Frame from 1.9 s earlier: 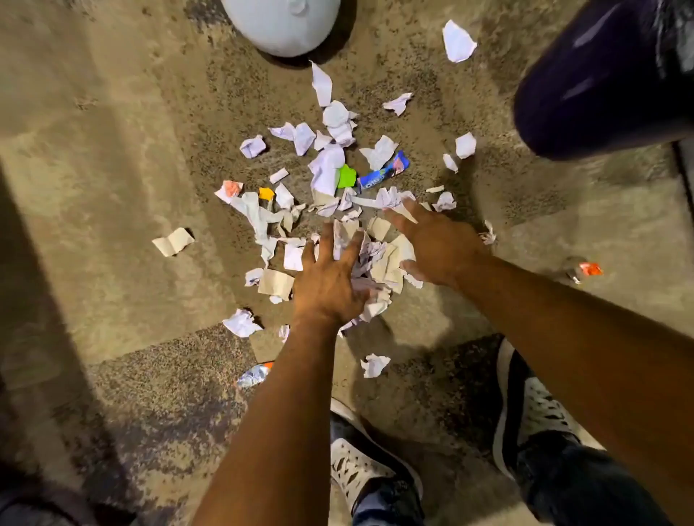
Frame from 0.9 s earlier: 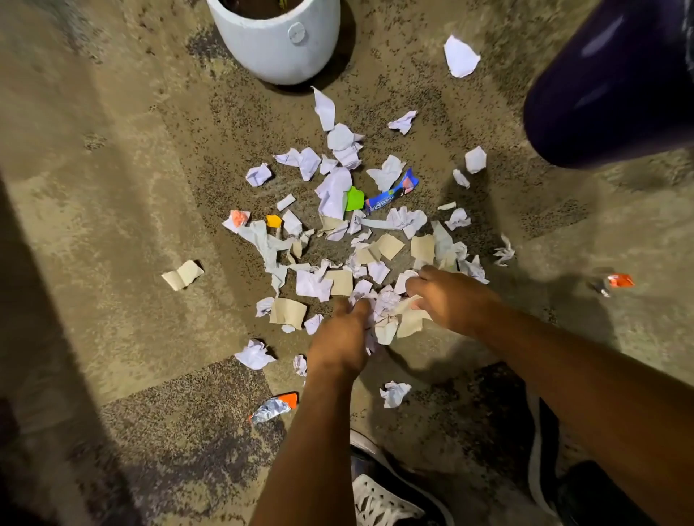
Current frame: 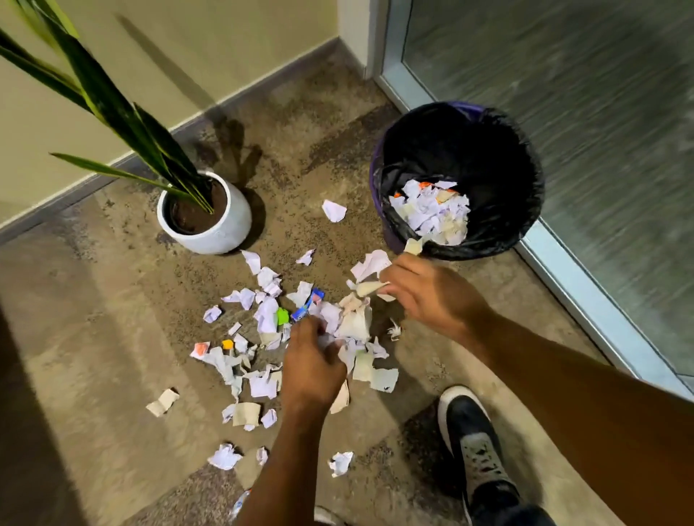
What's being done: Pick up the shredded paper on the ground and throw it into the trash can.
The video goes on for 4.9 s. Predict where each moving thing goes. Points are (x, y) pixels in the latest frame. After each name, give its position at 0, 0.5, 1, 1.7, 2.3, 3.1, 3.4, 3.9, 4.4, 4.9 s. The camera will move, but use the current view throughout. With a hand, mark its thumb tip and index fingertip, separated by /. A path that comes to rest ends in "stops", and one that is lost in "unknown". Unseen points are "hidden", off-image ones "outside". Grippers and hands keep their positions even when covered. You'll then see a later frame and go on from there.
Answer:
bunch of paper scraps: (352, 309) (406, 193) (436, 206) (436, 206) (436, 206) (436, 206) (436, 206) (436, 206) (436, 206) hidden
small orange wrapper: (479, 334) (479, 334) (479, 334) (479, 334) hidden hidden hidden hidden (411, 268) (501, 146)
bunch of paper scraps: hidden hidden hidden hidden (352, 353) (337, 368) (344, 376) (356, 380) (375, 253) (482, 152)
left hand: (339, 336)/(328, 323) (416, 193)/(404, 182) (448, 195)/(443, 184) (410, 345)/(397, 323) (379, 371)/(390, 348) (328, 384)/(318, 352) (334, 399)/(332, 376) (342, 394)/(341, 374) (354, 255)/(330, 238) (475, 138)/(429, 136)
right hand: (387, 282)/(389, 276) (476, 205)/(473, 178) (462, 297)/(454, 288) (466, 373)/(465, 348) (442, 355)/(456, 339) (348, 369)/(353, 341) (360, 374)/(350, 362) (383, 373)/(367, 356) (422, 291)/(404, 276) (479, 188)/(487, 132)

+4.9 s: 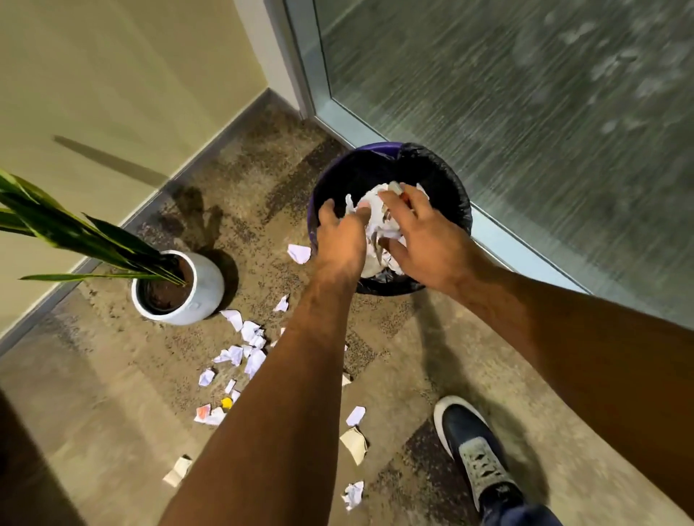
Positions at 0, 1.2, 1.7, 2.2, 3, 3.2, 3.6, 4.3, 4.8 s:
bunch of paper scraps: (377, 217) (339, 304) hidden hidden hidden hidden hidden hidden hidden
bunch of paper scraps: hidden (231, 470) (231, 470) (255, 448) (283, 456) (277, 455) (262, 415) (322, 241) (342, 244)
left hand: (369, 205)/(339, 199) outside/(214, 477) (297, 494)/(264, 452) (291, 461)/(255, 426) (283, 475)/(286, 469) (275, 477)/(280, 462) (254, 428)/(253, 411) (308, 254)/(296, 214) (285, 338)/(276, 320)
right hand: (390, 241)/(383, 192) (298, 473)/(263, 425) (303, 423)/(272, 387) (296, 419)/(268, 384) (308, 422)/(297, 420) (308, 424)/(291, 427) (297, 395)/(279, 400) (340, 244)/(343, 215) (334, 295)/(318, 270)

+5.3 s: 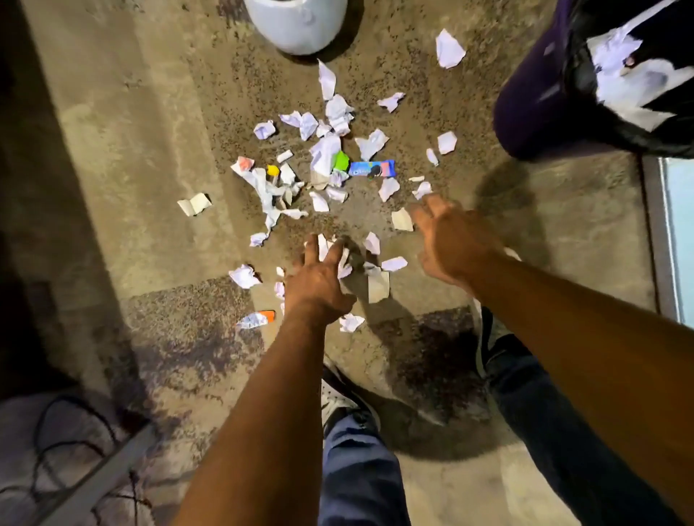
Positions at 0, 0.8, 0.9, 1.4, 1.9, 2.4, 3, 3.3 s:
bunch of paper scraps: (375, 280) (375, 280) (375, 280) (369, 292) (354, 254) (437, 185) outside outside
left hand: (352, 301)/(338, 241) (351, 338)/(324, 282) (358, 338)/(330, 280) (343, 315)/(344, 294) (330, 275)/(334, 257) (386, 141)/(367, 145) outside outside
right hand: (422, 252)/(410, 207) (368, 307)/(343, 246) (366, 306)/(343, 248) (376, 297)/(359, 276) (382, 254)/(363, 247) (457, 126)/(429, 114) outside outside

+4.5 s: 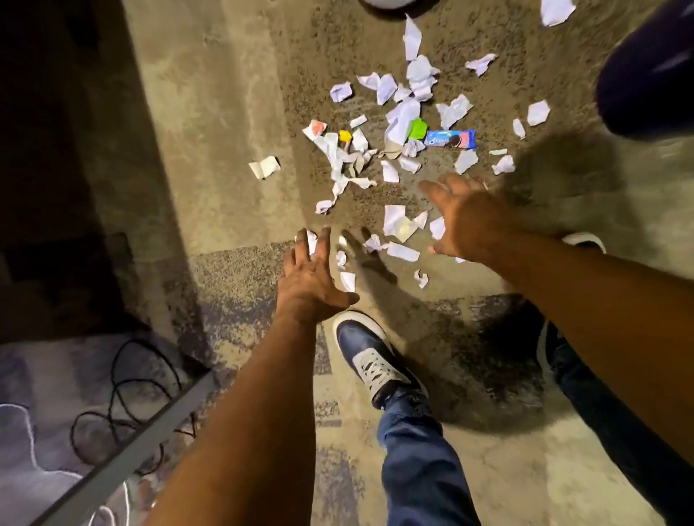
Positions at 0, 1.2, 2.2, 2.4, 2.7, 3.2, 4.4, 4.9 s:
silver and orange wrapper: hidden hidden (406, 236) (460, 195) (595, 99) outside hidden hidden
bunch of paper scraps: (399, 226) (385, 258) (457, 222) (539, 160) outside outside hidden hidden
blue Oreo wrapper: (450, 139) (450, 139) (450, 139) (450, 139) (450, 139) (450, 139) (450, 139) (453, 159)
left hand: (355, 296)/(323, 224) (319, 293)/(319, 266) (395, 222)/(406, 212) (480, 163)/(488, 154) outside outside (369, 219)/(358, 174) (361, 208)/(357, 155)
right hand: (426, 251)/(422, 182) (403, 266)/(388, 248) (485, 239)/(467, 215) (559, 186)/(540, 138) outside outside (463, 182)/(453, 126) (399, 175)/(393, 112)

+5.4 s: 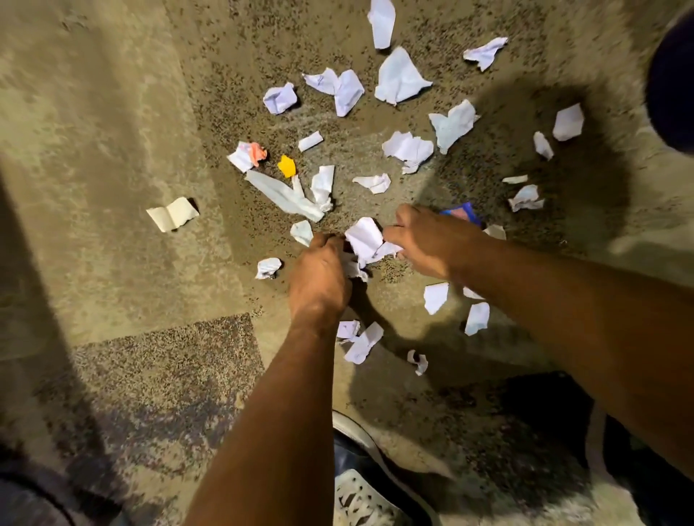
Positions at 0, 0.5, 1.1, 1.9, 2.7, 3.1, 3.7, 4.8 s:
bunch of paper scraps with green piece: (369, 244) (403, 250) outside outside outside stops
blue Oreo wrapper: (460, 215) (447, 226) stops
left hand: (330, 265)/(336, 244) (377, 264)/(389, 259) unknown
right hand: (404, 246)/(392, 232) (498, 257)/(461, 238) unknown

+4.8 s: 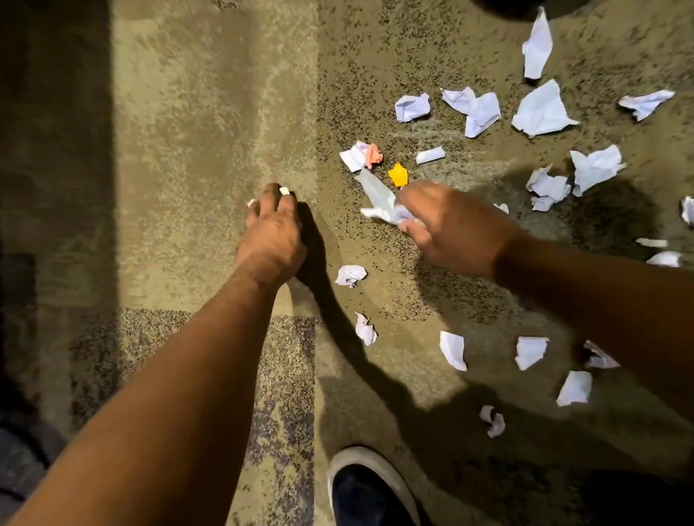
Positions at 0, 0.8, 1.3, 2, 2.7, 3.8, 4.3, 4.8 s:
blue Oreo wrapper: (567, 273) (567, 273) (567, 273) (567, 273) (567, 273) (567, 273) (588, 294) (595, 318)
folded beige paper scrap: (271, 196) (354, 251) (377, 262) outside hidden hidden hidden hidden
bunch of white paper scraps: (385, 203) (374, 214) (430, 259) outside hidden hidden hidden hidden
bunch of beige and white paper scraps: (606, 309) (606, 309) (606, 309) (606, 309) (606, 309) (606, 309) (601, 311) (566, 352)
left hand: (287, 237)/(287, 204) (350, 304)/(347, 253) (353, 304)/(358, 261) outside unknown
right hand: (408, 221)/(402, 213) (378, 228)/(378, 212) (447, 282)/(430, 273) unknown

